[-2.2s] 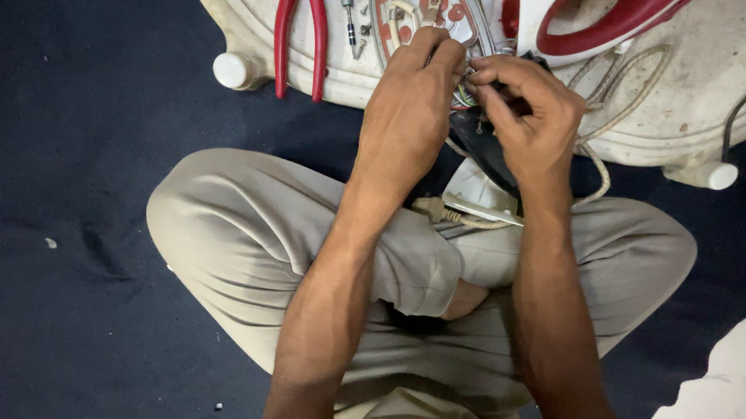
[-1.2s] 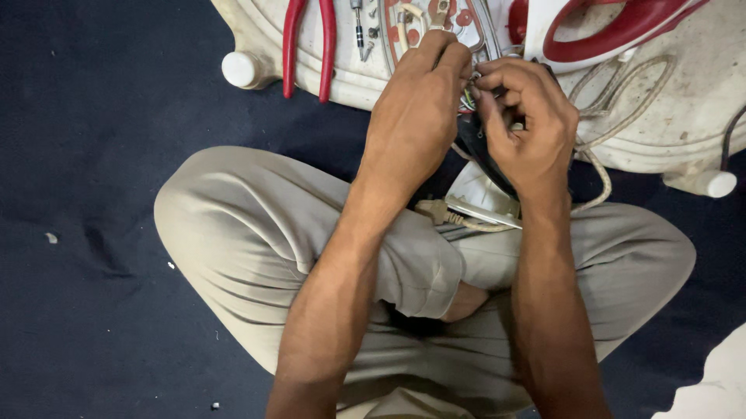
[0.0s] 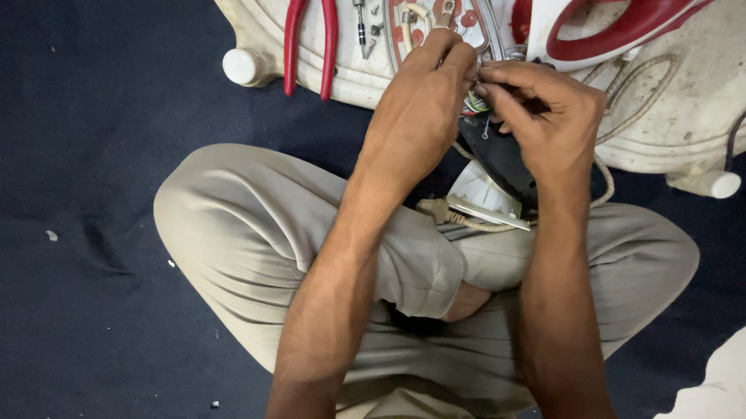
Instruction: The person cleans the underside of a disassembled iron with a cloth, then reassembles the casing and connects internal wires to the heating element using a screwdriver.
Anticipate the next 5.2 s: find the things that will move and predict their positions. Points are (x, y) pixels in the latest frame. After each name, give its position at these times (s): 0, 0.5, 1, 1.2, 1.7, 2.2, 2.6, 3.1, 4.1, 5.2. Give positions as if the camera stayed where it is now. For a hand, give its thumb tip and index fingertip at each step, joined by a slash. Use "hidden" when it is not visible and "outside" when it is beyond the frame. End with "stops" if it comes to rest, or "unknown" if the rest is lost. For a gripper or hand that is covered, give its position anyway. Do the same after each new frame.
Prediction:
grey metal iron soleplate with wires: (452, 47) (453, 49) (462, 38) (472, 47) (475, 60) (470, 53) (473, 49) (471, 50) (469, 50) (475, 54)
left hand: (465, 76)/(472, 63) (473, 78)/(471, 64) (488, 80)/(487, 66) (499, 86)/(500, 71) (512, 82)/(511, 59) (504, 90)/(504, 70) (504, 93)/(503, 69) (502, 101)/(500, 70) (499, 83)/(495, 70) (514, 90)/(513, 68)
right hand: (492, 84)/(493, 65) (493, 83)/(494, 65) (509, 82)/(512, 64) (522, 80)/(526, 64) (536, 70)/(535, 51) (535, 74)/(528, 63) (539, 72)/(534, 58) (526, 80)/(529, 68) (521, 76)/(529, 67) (530, 80)/(543, 70)

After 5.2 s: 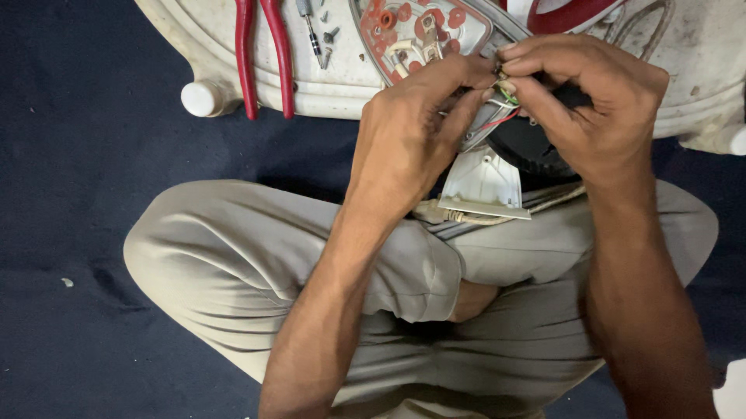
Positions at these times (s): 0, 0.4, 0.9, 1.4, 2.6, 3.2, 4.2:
grey metal iron soleplate with wires: (441, 58) (439, 58) (441, 54) (437, 46) (434, 64) (478, 62) (492, 91)
left hand: (488, 93)/(483, 70) (471, 78)/(468, 47) (477, 92)/(470, 61) (479, 83)/(473, 53) (483, 112)/(467, 59) (524, 176)/(523, 47) (559, 152)/(516, 24)
right hand: (509, 73)/(521, 62) (505, 75)/(515, 58) (509, 67)/(514, 54) (512, 72)/(518, 56) (506, 79)/(509, 52) (571, 60)/(563, 24) (566, 51)/(551, 15)

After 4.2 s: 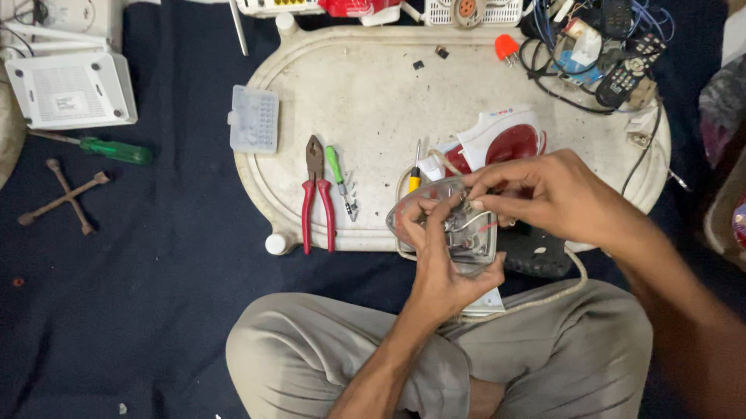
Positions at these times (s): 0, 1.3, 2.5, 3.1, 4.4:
left hand: (499, 260)/(452, 195) (491, 266)/(460, 202) (485, 277)/(461, 208) (474, 284)/(465, 212) (473, 285)/(468, 215)
right hand: (480, 206)/(471, 190) (496, 214)/(484, 198) (486, 215)/(481, 204) (492, 222)/(485, 208) (489, 226)/(484, 212)

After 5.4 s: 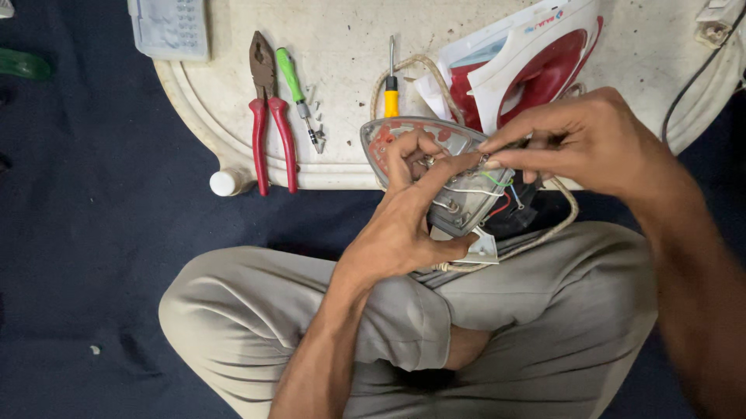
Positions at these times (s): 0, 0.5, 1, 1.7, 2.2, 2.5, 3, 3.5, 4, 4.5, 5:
grey metal iron soleplate with wires: (441, 168) (439, 167) (437, 166) (437, 168) (430, 169) (425, 171) (424, 170) (428, 171) (448, 174) (473, 172) (468, 165)
left hand: (468, 249)/(476, 161) (469, 246)/(474, 157) (467, 245)/(473, 154) (465, 250)/(470, 159) (466, 249)/(471, 152) (471, 244)/(466, 151) (469, 238)/(458, 160) (473, 243)/(462, 153) (474, 244)/(468, 167) (507, 242)/(494, 202) (504, 222)/(471, 152)
right hand: (501, 161)/(494, 143) (503, 162)/(501, 140) (502, 166)/(496, 146) (498, 166)/(492, 142) (492, 163)/(486, 142) (491, 162)/(488, 141) (495, 161)/(491, 142) (492, 162)/(485, 143) (511, 158)/(501, 141) (540, 138)/(535, 125) (539, 127)/(530, 114)

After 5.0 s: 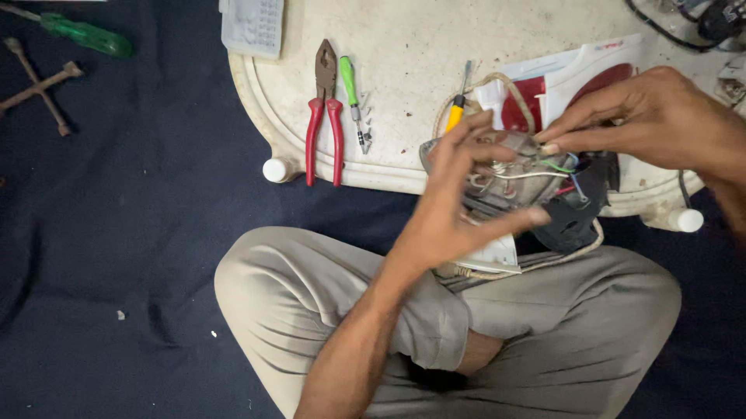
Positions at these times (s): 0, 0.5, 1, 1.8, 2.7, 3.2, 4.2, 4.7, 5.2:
grey metal iron soleplate with wires: (497, 173) (470, 165) (465, 158) (466, 160) (470, 151) (468, 150) (470, 134) stops
light green precision screwdriver: (353, 105) (340, 96) (346, 91) (451, 157) (502, 230) (485, 206) (436, 184) stops
black plastic iron base cover: (574, 206) (574, 206) (574, 206) (574, 206) (574, 206) (566, 205) (587, 163) (582, 162) (578, 164)
left hand: (527, 222)/(504, 158) (355, 107)/(348, 102) (348, 93)/(337, 95) (465, 169)/(451, 141) (513, 236)/(495, 206) (479, 209)/(471, 181) (483, 167)/(445, 162) stops
right hand: (561, 148)/(553, 138) (510, 150)/(501, 135) (512, 156)/(502, 140) (514, 154)/(502, 134) (513, 154)/(506, 137) (517, 134)/(506, 116) (489, 92)/(479, 81) (494, 90)/(487, 84) (492, 92)/(481, 83)

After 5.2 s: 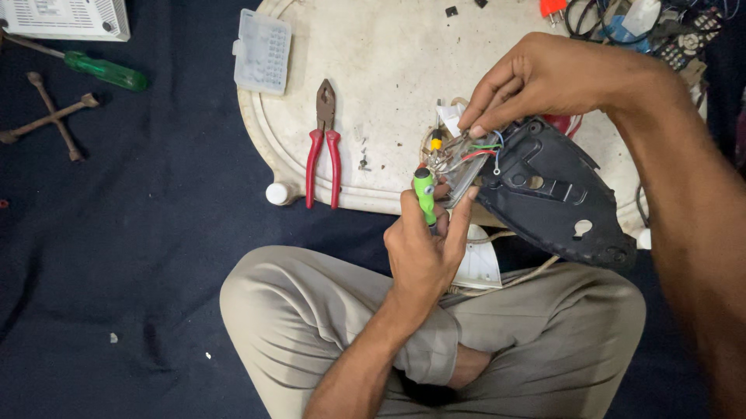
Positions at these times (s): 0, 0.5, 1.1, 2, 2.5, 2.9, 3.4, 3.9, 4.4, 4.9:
right hand: (477, 130)/(468, 123) (471, 128)/(468, 120) (481, 128)/(472, 120) (484, 125)/(473, 106) (487, 125)/(481, 112) (496, 129)/(484, 112) (496, 129)/(487, 113) (492, 127)/(485, 114) (495, 135)/(490, 125) (494, 131)/(486, 125)

